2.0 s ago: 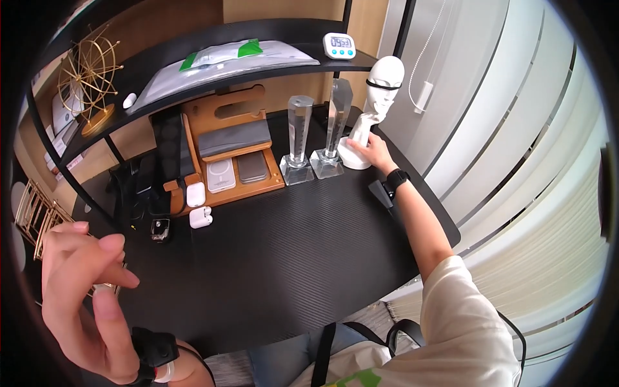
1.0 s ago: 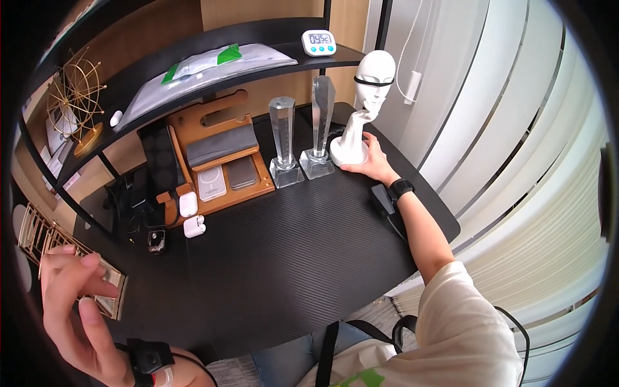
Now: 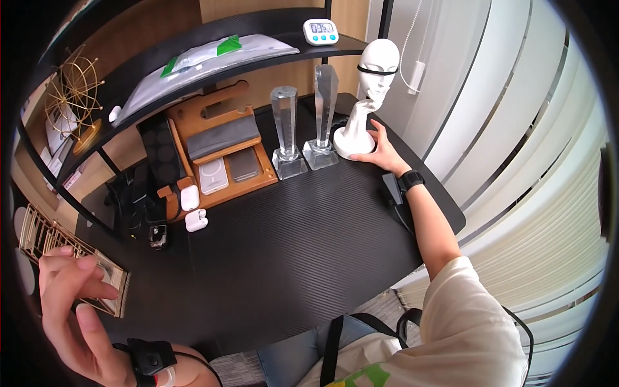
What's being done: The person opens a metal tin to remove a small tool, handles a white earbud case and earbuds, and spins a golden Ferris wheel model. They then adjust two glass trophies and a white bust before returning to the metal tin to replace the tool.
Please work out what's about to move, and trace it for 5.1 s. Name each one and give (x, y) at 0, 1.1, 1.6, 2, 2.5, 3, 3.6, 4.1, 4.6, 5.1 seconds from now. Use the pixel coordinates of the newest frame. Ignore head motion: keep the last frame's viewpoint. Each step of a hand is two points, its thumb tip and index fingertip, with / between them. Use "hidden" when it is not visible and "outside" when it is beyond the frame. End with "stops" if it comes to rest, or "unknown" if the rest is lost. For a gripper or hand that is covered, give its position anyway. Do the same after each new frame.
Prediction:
left hand: (78, 300)/(81, 253) (115, 307)/(89, 301) (128, 207)/(105, 191) (193, 244)/(186, 222) (50, 275)/(54, 280) (44, 287)/(50, 284) (35, 278)/(38, 274) (38, 280)/(37, 278) (43, 278)/(40, 274) unknown
right hand: (352, 158)/(372, 119) (361, 155)/(373, 120) (252, 233)/(256, 236) (252, 232)/(256, 235) (256, 229)/(261, 233) (258, 229)/(263, 233) (258, 230)/(264, 233) (259, 229)/(264, 232) (257, 231)/(262, 234) (258, 230)/(259, 231)

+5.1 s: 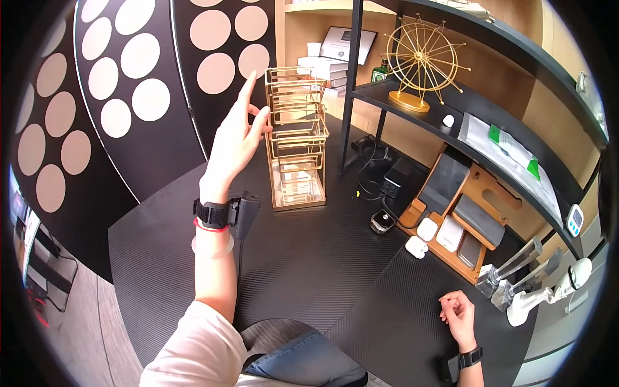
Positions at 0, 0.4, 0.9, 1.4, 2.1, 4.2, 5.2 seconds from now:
left hand: (265, 112)/(253, 77) (273, 108)/(268, 79) (274, 112)/(273, 107) (271, 126)/(256, 85) (272, 114)/(267, 108) (278, 122)/(267, 100) (270, 126)/(240, 75)

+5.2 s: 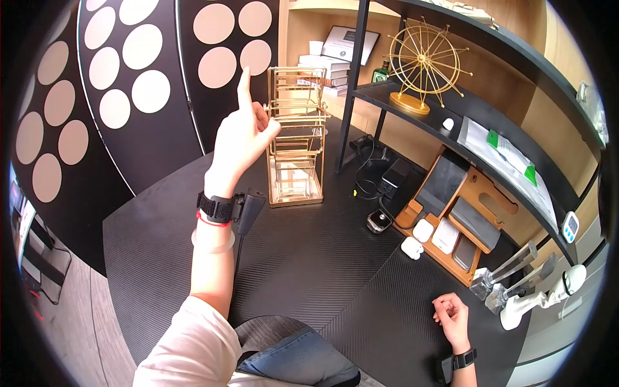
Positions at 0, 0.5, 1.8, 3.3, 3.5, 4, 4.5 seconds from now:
left hand: (271, 121)/(244, 68) (270, 145)/(260, 78) (274, 136)/(252, 75) (271, 128)/(262, 75) (275, 137)/(264, 78) (276, 110)/(268, 110) (274, 115)/(269, 100)

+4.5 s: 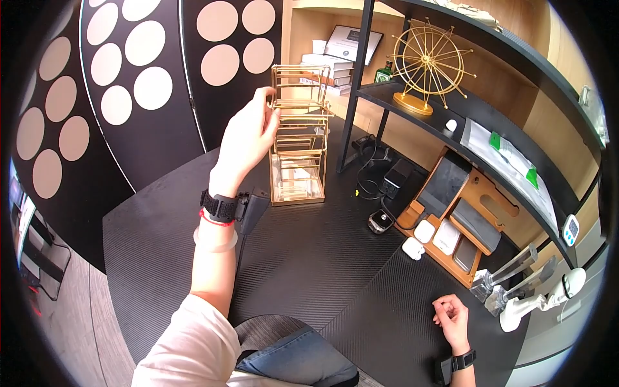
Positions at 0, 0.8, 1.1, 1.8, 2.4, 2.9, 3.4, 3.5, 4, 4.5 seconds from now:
gold rotating tiered rack: (300, 131) (299, 130) (300, 131) (300, 130) (300, 131) (300, 131) (300, 130) (300, 131) (304, 135) (340, 150)
left hand: (278, 113)/(273, 98) (277, 106)/(270, 103) (280, 114)/(270, 114) (280, 116)/(271, 96) (279, 130)/(266, 120) (295, 122)/(265, 73) (281, 115)/(272, 81) (276, 106)/(273, 92) (275, 107)/(268, 96) (315, 118)/(323, 107)

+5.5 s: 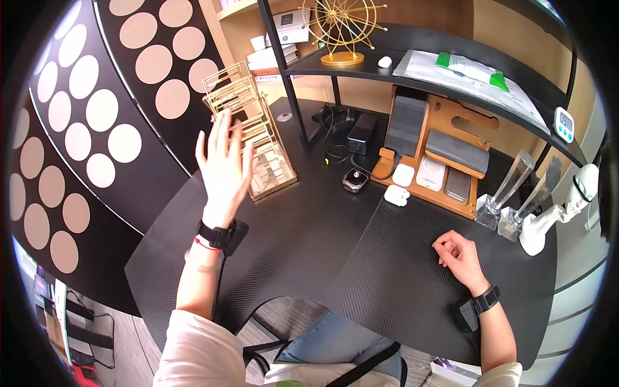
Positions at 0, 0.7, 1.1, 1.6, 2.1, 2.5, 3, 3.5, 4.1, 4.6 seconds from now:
left hand: (246, 144)/(240, 123) (206, 149)/(211, 135) (193, 118)/(179, 100) (189, 169)/(195, 162) (185, 112)/(181, 93) (190, 99)/(201, 86) (198, 197)/(206, 189) (305, 195)/(309, 206) (321, 181)/(334, 201) (326, 185)/(339, 200)

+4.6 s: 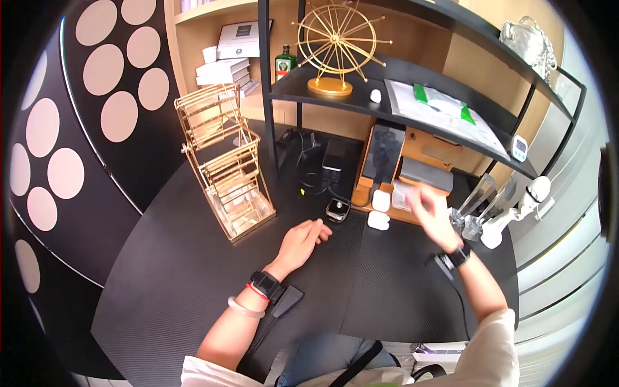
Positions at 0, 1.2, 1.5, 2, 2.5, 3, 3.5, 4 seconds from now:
golden Ferris wheel model: (337, 40) (399, 197) (389, 240) (387, 248) (385, 246) (378, 243) (383, 235) (385, 235)
left hand: (319, 220)/(328, 232) (297, 207)/(318, 220) (324, 229)/(356, 230) (359, 267)/(363, 245) (358, 266)/(361, 239) (358, 278)/(365, 248) (359, 274)/(363, 253) (361, 265)/(363, 240)
right hand: (407, 196)/(411, 203) (439, 222)/(444, 216) (411, 260)/(421, 250) (409, 267)/(422, 257) (411, 279)/(424, 241) (394, 282)/(396, 251) (399, 276)/(398, 261) (402, 270)/(396, 255)

